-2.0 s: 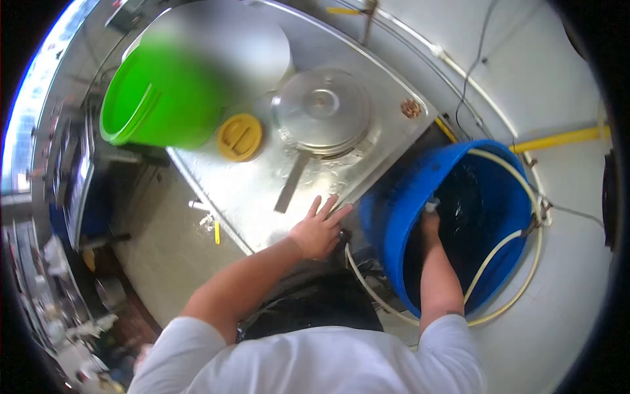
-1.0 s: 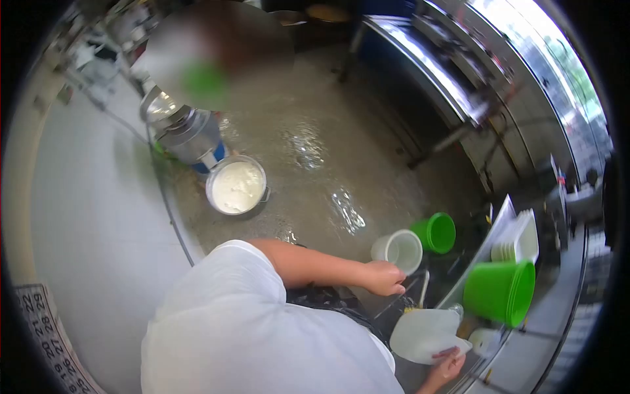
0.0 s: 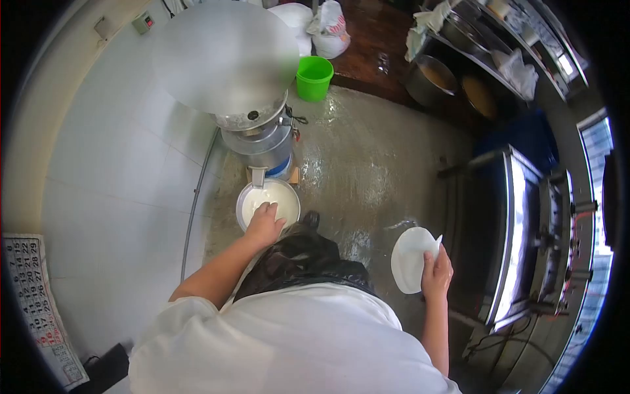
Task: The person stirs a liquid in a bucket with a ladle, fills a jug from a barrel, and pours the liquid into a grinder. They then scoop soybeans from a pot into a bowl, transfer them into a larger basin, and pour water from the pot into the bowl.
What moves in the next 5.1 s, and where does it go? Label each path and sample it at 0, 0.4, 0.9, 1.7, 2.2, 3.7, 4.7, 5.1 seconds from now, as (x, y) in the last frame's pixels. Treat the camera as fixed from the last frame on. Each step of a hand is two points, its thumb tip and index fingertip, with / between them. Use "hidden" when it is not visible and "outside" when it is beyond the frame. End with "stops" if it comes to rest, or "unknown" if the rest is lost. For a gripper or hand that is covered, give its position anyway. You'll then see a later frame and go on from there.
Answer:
white plastic jug scoop: (414, 259) (377, 125) (289, 41) (373, 58) (357, 60) (359, 55) (466, 101) (466, 58)
left hand: (282, 218)/(274, 202) (299, 117)/(293, 100) (283, 67)/(277, 61) (299, 83)/(282, 85) (305, 98)/(301, 85) (291, 105)/(281, 107) (402, 87)/(397, 90) (442, 61)/(442, 62)
right hand: (428, 251)/(439, 240) (385, 115)/(392, 100) (290, 44)/(286, 34) (378, 55)/(375, 44) (349, 50)/(348, 43) (367, 58)/(358, 48) (461, 87)/(463, 93) (463, 49)/(466, 56)

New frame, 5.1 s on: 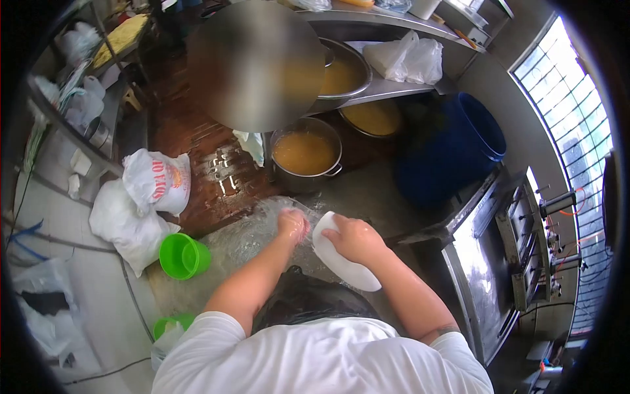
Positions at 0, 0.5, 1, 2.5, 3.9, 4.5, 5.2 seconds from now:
white plastic jug scoop: (342, 254) (390, 254) (410, 223) (486, 258) hidden hidden (504, 268)
steel strainer bowl: (326, 56) (326, 56) (326, 56) (326, 56) (326, 56) (314, 56) (410, 70)
left hand: (301, 209)/(303, 210) (281, 246)/(269, 250) (320, 210)/(308, 213) (277, 217)/(269, 225) (270, 230)/(266, 241) (261, 229)/(258, 241) (303, 156)/(292, 158)
right hand: (326, 234)/(338, 226) (406, 228)/(411, 222) (422, 183)/(426, 187) (515, 232)/(517, 228) (333, 58)/(337, 65) (325, 53)/(328, 53) (417, 94)/(420, 91)

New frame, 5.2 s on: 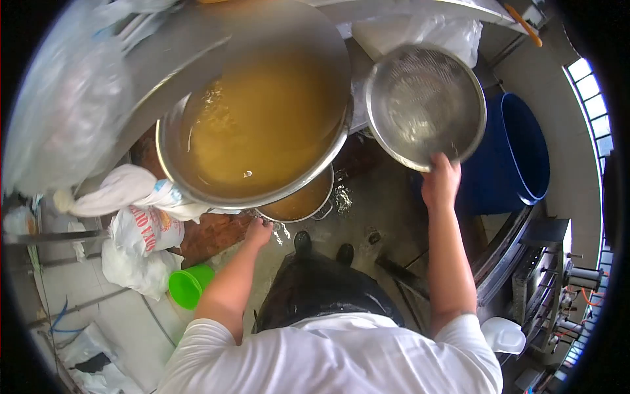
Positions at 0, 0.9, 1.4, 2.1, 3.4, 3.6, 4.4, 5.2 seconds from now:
steel strainer bowl: (425, 106) hidden hidden hidden (371, 218) (393, 218) (271, 111) (282, 82)
left hand: (271, 221)/(261, 218) (276, 218)/(275, 221) (278, 218)/(276, 222) (279, 216)/(277, 220) (277, 243)/(263, 228) (261, 198)/(245, 183) (246, 191)/(241, 197) (251, 187)/(243, 196)
right hand: (435, 152)/(441, 138) (306, 169)/(298, 154) (309, 177)/(308, 176) (296, 192)/(296, 191) (395, 246)/(390, 228) (416, 252)/(413, 231) (326, 112)/(331, 73) (332, 99)/(341, 47)

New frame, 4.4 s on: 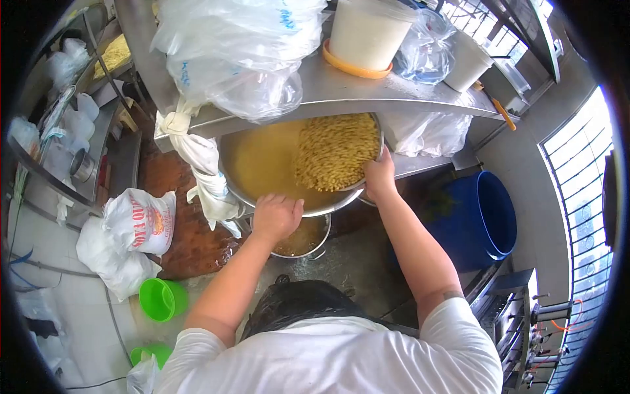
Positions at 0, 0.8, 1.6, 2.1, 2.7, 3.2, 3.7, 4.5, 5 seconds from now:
steel strainer bowl: (338, 151) (355, 135) (378, 264) (365, 252) (332, 237) (309, 227) (279, 231) (298, 232) (314, 234)
steel pot with handles: (301, 236) (301, 236) (301, 236) (300, 221) (309, 249) (311, 237) (305, 226) (316, 231) (300, 240)
left hand: (300, 200)/(291, 206) (302, 200)/(292, 205) (323, 257)/(310, 260) (309, 245)/(312, 248) (273, 259)/(270, 260) (269, 255)/(270, 260) (262, 243)/(261, 247) (267, 251)/(258, 256) (276, 261)/(258, 264)
right hand: (367, 162)/(373, 139) (374, 155)/(390, 125) (384, 280)/(387, 276) (372, 266)/(377, 263) (315, 220)/(307, 207) (315, 230)/(319, 220) (298, 243)/(299, 240) (305, 243)/(304, 238) (324, 248)/(323, 239)

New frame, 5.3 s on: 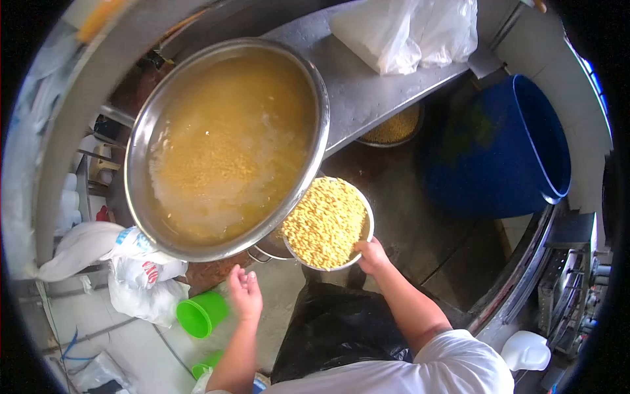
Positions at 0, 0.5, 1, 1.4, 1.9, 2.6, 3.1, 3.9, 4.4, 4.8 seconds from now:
steel strainer bowl: (328, 224) (403, 229) (258, 116) (206, 134) (153, 138) (407, 156) (310, 202) (299, 202) (277, 219) (273, 212)
steel pot with handles: (276, 246) (276, 246) (276, 246) (276, 246) (276, 246) (276, 246) (294, 227) (288, 208) stops
left hand: (253, 273)/(238, 265) (188, 228)/(185, 234) (177, 233)/(179, 244) (175, 234)/(177, 246) (177, 233)/(178, 246) (253, 289)/(237, 274) (255, 242)/(241, 245) (266, 254)/(251, 256) stops
right hand: (356, 245)/(352, 229) (435, 267)/(432, 244) (320, 155)/(319, 114) (234, 103)/(235, 50) (189, 113)/(141, 81) (424, 214)/(436, 188) (328, 215)/(318, 191) (312, 202)/(315, 189) (297, 217)/(299, 211) (291, 224)/(290, 223)

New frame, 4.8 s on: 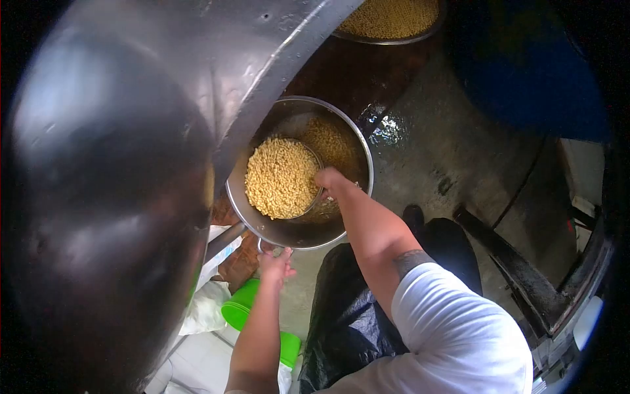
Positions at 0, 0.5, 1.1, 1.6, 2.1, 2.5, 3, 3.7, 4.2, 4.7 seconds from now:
steel strainer bowl: (283, 177) (290, 183) (276, 209) (375, 270) hidden hidden hidden hidden (459, 169) (261, 168)
steel pot with handles: (300, 173) (301, 190) (216, 282) (216, 282) (216, 282) (216, 282) (216, 282) (216, 282) (216, 282) (268, 173)
left hand: (290, 247)/(276, 248) (280, 240)/(268, 242) (295, 317)/(290, 314) (202, 350)/(185, 340) (92, 346)/(108, 337) (95, 339)/(108, 338) (95, 337)/(104, 336) (98, 332)/(104, 326) (249, 269)/(229, 261) (243, 218)/(252, 223)
right hand: (314, 188)/(313, 185) (317, 189)/(310, 171) (327, 218)/(315, 188) (451, 321)/(445, 274) unknown

